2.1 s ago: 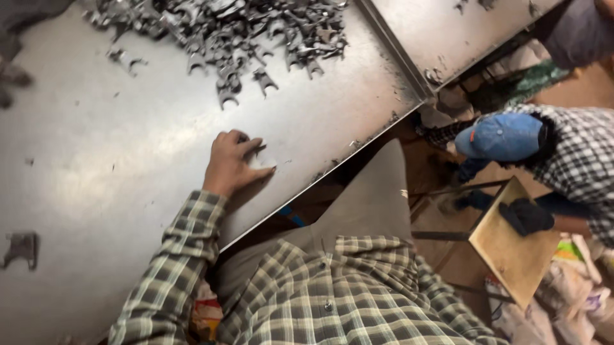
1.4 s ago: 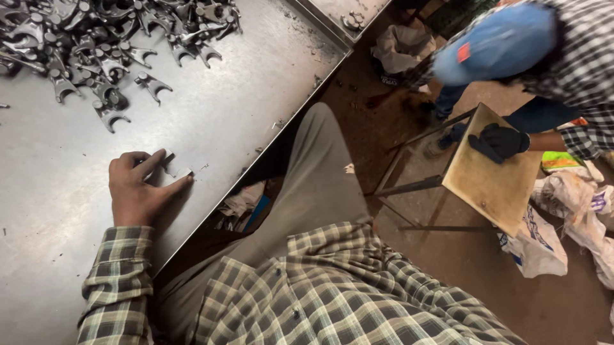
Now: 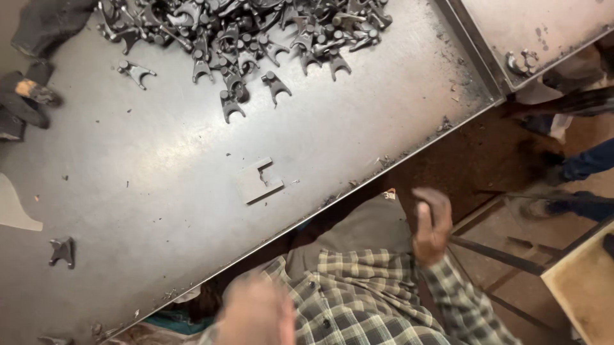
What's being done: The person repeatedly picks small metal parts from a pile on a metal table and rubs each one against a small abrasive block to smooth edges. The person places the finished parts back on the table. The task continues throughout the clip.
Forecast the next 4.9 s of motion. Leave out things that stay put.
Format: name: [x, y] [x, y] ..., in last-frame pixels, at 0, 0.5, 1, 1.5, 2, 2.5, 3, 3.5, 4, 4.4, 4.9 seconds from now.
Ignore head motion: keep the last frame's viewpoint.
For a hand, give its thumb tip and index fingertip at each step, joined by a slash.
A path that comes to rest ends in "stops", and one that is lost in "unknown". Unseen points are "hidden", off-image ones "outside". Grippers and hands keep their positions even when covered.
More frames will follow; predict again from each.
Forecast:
small notched block: [260, 181] [260, 181] [274, 181] stops
metal shift fork: hidden hidden hidden [314, 141] [318, 164] [312, 169] [302, 174] hidden hidden hidden hidden
metal shift fork: hidden hidden hidden [313, 123] [313, 123] [313, 123] [313, 123] [309, 112] [314, 154] [308, 163] [293, 176]
left hand: outside/[296, 329] [312, 330]/[300, 252] [289, 197]/[271, 164] [290, 198]/[275, 165] [292, 201]/[276, 166] [295, 204]/[278, 165] [294, 201]/[282, 163] stops
right hand: [422, 204]/[417, 193] [196, 90]/[203, 45] [301, 122]/[296, 95] [310, 159]/[310, 141] [315, 181]/[324, 159] [318, 176]/[317, 158] [315, 172]/[308, 161] [314, 117]/[310, 97] [316, 159]/[324, 141] [320, 171]/[324, 151] [316, 178]/[310, 162]

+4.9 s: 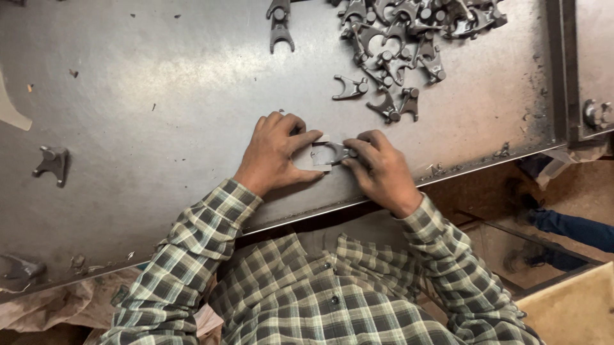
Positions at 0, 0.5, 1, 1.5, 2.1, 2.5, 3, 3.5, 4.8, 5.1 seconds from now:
metal shift fork: [386, 107] [386, 107] [348, 155] [531, 108] hidden hidden hidden hidden hidden hidden
metal shift fork: [410, 103] [410, 103] [410, 103] [410, 103] [383, 136] [384, 147] [344, 153] [333, 153] hidden hidden
metal shift fork: [350, 88] [350, 88] [350, 88] [350, 88] [350, 88] [350, 88] [350, 88] [350, 88] [329, 151] [333, 155]
right hand: [350, 161]/[351, 143] [418, 117]/[432, 95] [353, 161]/[353, 141] [467, 129]/[483, 110] [390, 137]/[401, 122] [400, 160]/[400, 134] [351, 162]/[353, 145] [350, 161]/[348, 145] [344, 160]/[340, 146] [360, 167]/[352, 156]

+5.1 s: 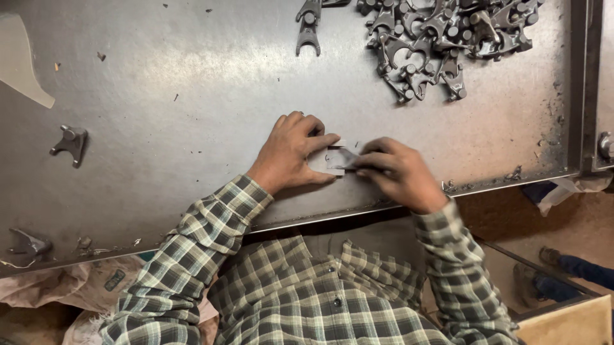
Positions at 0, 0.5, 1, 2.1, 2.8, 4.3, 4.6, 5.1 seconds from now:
metal shift fork: hidden [424, 81] [409, 120] hidden hidden hidden hidden hidden
metal shift fork: [397, 89] [397, 89] [397, 89] [397, 89] [357, 158] hidden hidden hidden
metal shift fork: hidden hidden [420, 83] [420, 83] [420, 83] [364, 155] [355, 158] hidden
right hand: [370, 175]/[363, 163] [419, 93]/[452, 63] [408, 127]/[418, 103] [469, 117]/[495, 103] [366, 164]/[370, 146] [372, 163]/[375, 146] [366, 169]/[368, 149] [455, 102]/[480, 85]

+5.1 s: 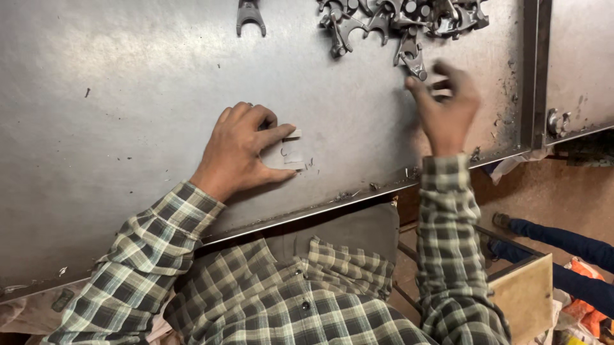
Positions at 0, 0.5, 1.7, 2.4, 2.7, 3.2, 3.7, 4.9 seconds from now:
metal shift fork: [413, 63] [323, 146] hidden hidden hidden hidden hidden hidden
metal shift fork: hidden hidden [338, 81] [376, 105] [366, 113] [333, 131] [310, 144] hidden
metal shift fork: hidden hidden hidden hidden hidden [381, 100] [381, 100] [324, 141]
metal shift fork: hidden hidden [330, 56] [356, 70] stops
right hand: [412, 82]/[435, 63] [329, 152]/[335, 133] [342, 84]/[340, 71] [389, 113]/[395, 92] [359, 122]/[364, 100] [334, 147]/[345, 126] [320, 150]/[320, 131] [331, 148]/[336, 130]

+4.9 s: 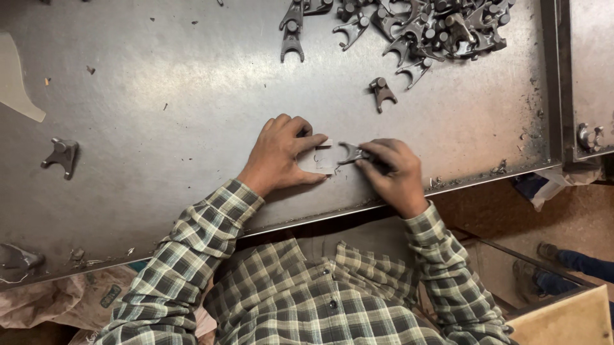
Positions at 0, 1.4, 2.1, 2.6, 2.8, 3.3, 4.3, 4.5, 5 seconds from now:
small notched block: [315, 157] [319, 157] [316, 155] [317, 157] [316, 157] [318, 158] [328, 156] [334, 159] [333, 161]
metal shift fork: [382, 93] [391, 113] [338, 153] [603, 100] hidden hidden hidden hidden hidden
metal shift fork: [414, 72] [414, 72] [414, 72] [414, 72] [414, 72] [379, 138] hidden hidden hidden
left hand: [323, 180]/[323, 140] [328, 179]/[326, 140] [324, 175]/[324, 137] [326, 177]/[326, 140] [325, 177]/[325, 140] [327, 179]/[325, 142] [335, 172]/[334, 136] [341, 177]/[339, 141] [340, 187]/[343, 151]
right hand: [360, 162]/[365, 145] [392, 113]/[404, 89] [346, 161]/[349, 142] [548, 118]/outside [450, 96]/[469, 69] [385, 145]/[387, 127] [517, 110]/[550, 104] [386, 59]/[410, 10] outside

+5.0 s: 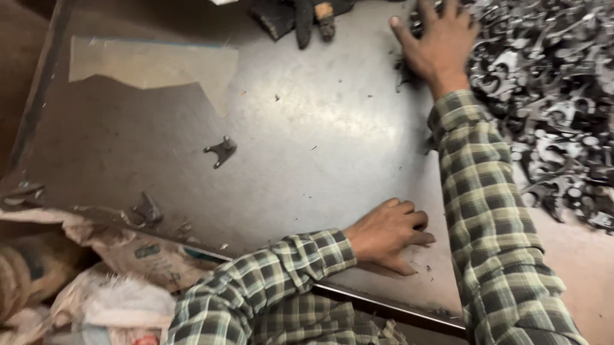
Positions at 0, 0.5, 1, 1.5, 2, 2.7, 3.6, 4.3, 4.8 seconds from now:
small notched block: [416, 246] [415, 248] [403, 244] [400, 239] [399, 236] [403, 232] stops
metal shift fork: hidden hidden [490, 233] [473, 230] [462, 234] [445, 250] hidden hidden hidden
metal shift fork: hidden hidden hidden hidden hidden [500, 249] [500, 249] [453, 253] [423, 239]
bunch of metal shift forks: [411, 58] [420, 138] [495, 202] stops
left hand: [412, 273]/[428, 241] [411, 268]/[422, 236] [402, 262]/[417, 231] [399, 259]/[414, 226] [399, 256]/[415, 224] [400, 251]/[422, 219] stops
right hand: [384, 18]/outside [395, 154]/[403, 124] [531, 227]/[560, 217] [454, 245]/[476, 243] [471, 246]/[472, 227] [444, 258]/[457, 244] [537, 287]/[577, 285] [464, 262]/[474, 251] [423, 249]/[434, 235]

